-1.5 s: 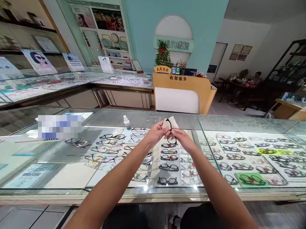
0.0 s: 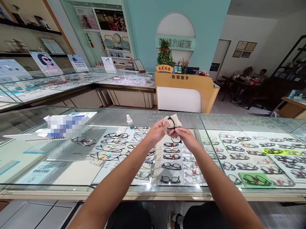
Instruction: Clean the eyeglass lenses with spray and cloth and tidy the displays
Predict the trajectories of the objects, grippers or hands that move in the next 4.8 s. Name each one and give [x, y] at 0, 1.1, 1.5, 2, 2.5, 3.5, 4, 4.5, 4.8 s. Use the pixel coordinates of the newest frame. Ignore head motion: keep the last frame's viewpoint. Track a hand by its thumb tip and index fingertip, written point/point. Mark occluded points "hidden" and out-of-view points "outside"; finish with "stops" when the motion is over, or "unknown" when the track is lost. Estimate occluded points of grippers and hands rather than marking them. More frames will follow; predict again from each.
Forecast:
black thick-rimmed eyeglasses: [174, 129] [174, 130] [173, 129] [176, 127] [179, 123] [177, 124] stops
beige cleaning cloth: [173, 123] [172, 123] [172, 124] [169, 127] [176, 141] [175, 138] stops
left hand: [170, 123]/[170, 125] [172, 126]/[172, 123] [170, 123]/[171, 124] [166, 119]/[170, 121] [175, 126]/[180, 128] [175, 126]/[177, 129] [176, 128]/[179, 129] [175, 125]/[177, 127] [178, 128]/[178, 127]
right hand: [175, 129]/[169, 135] [175, 129]/[170, 134] [175, 129]/[169, 134] [178, 126]/[173, 130] [182, 123]/[176, 125] [178, 125]/[173, 127] [179, 124]/[174, 128] [179, 125]/[175, 132] [178, 125]/[173, 131]

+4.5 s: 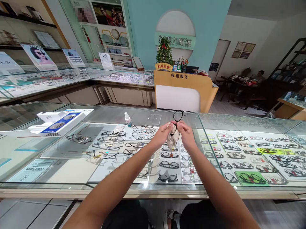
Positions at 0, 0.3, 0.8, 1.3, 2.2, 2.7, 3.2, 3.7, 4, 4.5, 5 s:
black thick-rimmed eyeglasses: [176, 123] [175, 123] [195, 114] [191, 119] [185, 87] [181, 89] [179, 89] [179, 88] [179, 88] [179, 89] [175, 84]
beige cleaning cloth: [173, 137] [173, 135] [181, 140] [187, 154] stops
left hand: [174, 124]/[176, 126] [177, 127]/[177, 126] [181, 132]/[182, 137] [177, 130]/[175, 120] [174, 97]/[161, 81] [170, 96]/[158, 81] [172, 96]/[156, 80] [171, 94]/[156, 78] [171, 95]/[158, 81] [171, 95]/[160, 82] [166, 92]/[153, 75]
right hand: [178, 123]/[173, 130] [177, 123]/[171, 129] [198, 114]/[192, 115] [193, 117]/[189, 123] [212, 91]/[209, 76] [191, 97]/[197, 86] [190, 97]/[197, 85] [188, 97]/[196, 86] [189, 97]/[199, 85] [188, 97]/[199, 83] [205, 87]/[204, 80]

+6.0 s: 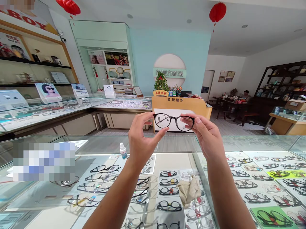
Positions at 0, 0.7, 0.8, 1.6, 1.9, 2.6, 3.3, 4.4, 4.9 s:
black thick-rimmed eyeglasses: [174, 122] [177, 131] [178, 131] [176, 134] [174, 132] [130, 175] [111, 160] stops
left hand: [167, 128]/[156, 115] [171, 133]/[168, 116] [173, 135]/[171, 117] [172, 137]/[167, 118] [161, 129]/[154, 120] [129, 180]/[135, 179] [107, 166]/[105, 164] [75, 173]/[77, 171] [60, 189]/[62, 185]
right hand: [196, 118]/[186, 116] [181, 129]/[179, 130] [179, 131]/[179, 134] [177, 132]/[176, 136] [174, 132]/[175, 133] [131, 182]/[129, 179] [174, 154]/[172, 157] [172, 155]/[177, 165] [172, 156]/[176, 166]

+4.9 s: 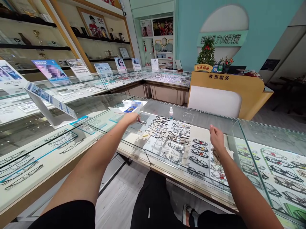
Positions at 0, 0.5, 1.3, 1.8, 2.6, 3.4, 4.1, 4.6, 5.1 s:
thin-rimmed eyeglasses with metal temples: [141, 122] [162, 121] [214, 121] [212, 123] [209, 122] [208, 122] [202, 115] [208, 123] [210, 121]
right hand: [210, 125]/[212, 135] [214, 122]/[215, 133] [216, 124]/[214, 127] [212, 126]/[211, 129] [227, 122]/[226, 121] [209, 130]/[211, 126] [208, 132]/[214, 134] [218, 125]/[220, 122] [212, 126]/[212, 124]

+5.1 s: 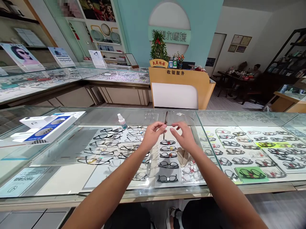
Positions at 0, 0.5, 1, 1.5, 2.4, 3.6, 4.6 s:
thin-rimmed eyeglasses with metal temples: [165, 125] [170, 128] [175, 125] [177, 124] [172, 126] [173, 124] [182, 118]
small spray bottle: [122, 122] [122, 122] [122, 122] [120, 116] [155, 127] [160, 129] [160, 121]
left hand: [166, 125]/[166, 127] [168, 128]/[169, 130] [134, 120]/[128, 116] [132, 118]/[128, 113] [151, 116]/[160, 127] [161, 124]/[161, 131] [166, 122]/[159, 120]
right hand: [171, 129]/[171, 126] [168, 132]/[166, 130] [174, 128]/[172, 128] [175, 126]/[173, 127] [173, 126]/[169, 130] [175, 124]/[170, 127] [184, 118]/[178, 120]

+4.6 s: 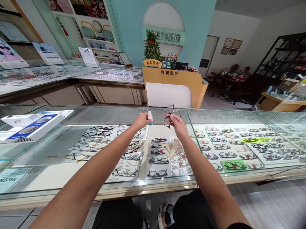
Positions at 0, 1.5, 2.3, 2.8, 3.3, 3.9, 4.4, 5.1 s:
beige cleaning cloth: [174, 149] [152, 124] [150, 120] [149, 124] [150, 132] [149, 131] [152, 122] [153, 121]
thin-rimmed eyeglasses with metal temples: [169, 115] [161, 122] [159, 124] [159, 124] [162, 121] [159, 124] [158, 125] [154, 126]
left hand: [156, 119]/[150, 118] [149, 122]/[150, 120] [151, 121]/[151, 116] [151, 120]/[149, 118] [152, 123]/[147, 126] [149, 119]/[144, 122] [150, 118]/[149, 123] [151, 119]/[151, 122]
right hand: [170, 115]/[166, 117] [161, 121]/[158, 126] [159, 123]/[156, 128] [159, 123]/[156, 128] [163, 120]/[160, 125] [160, 122]/[157, 127] [158, 124]/[155, 129] [154, 128]/[151, 133]

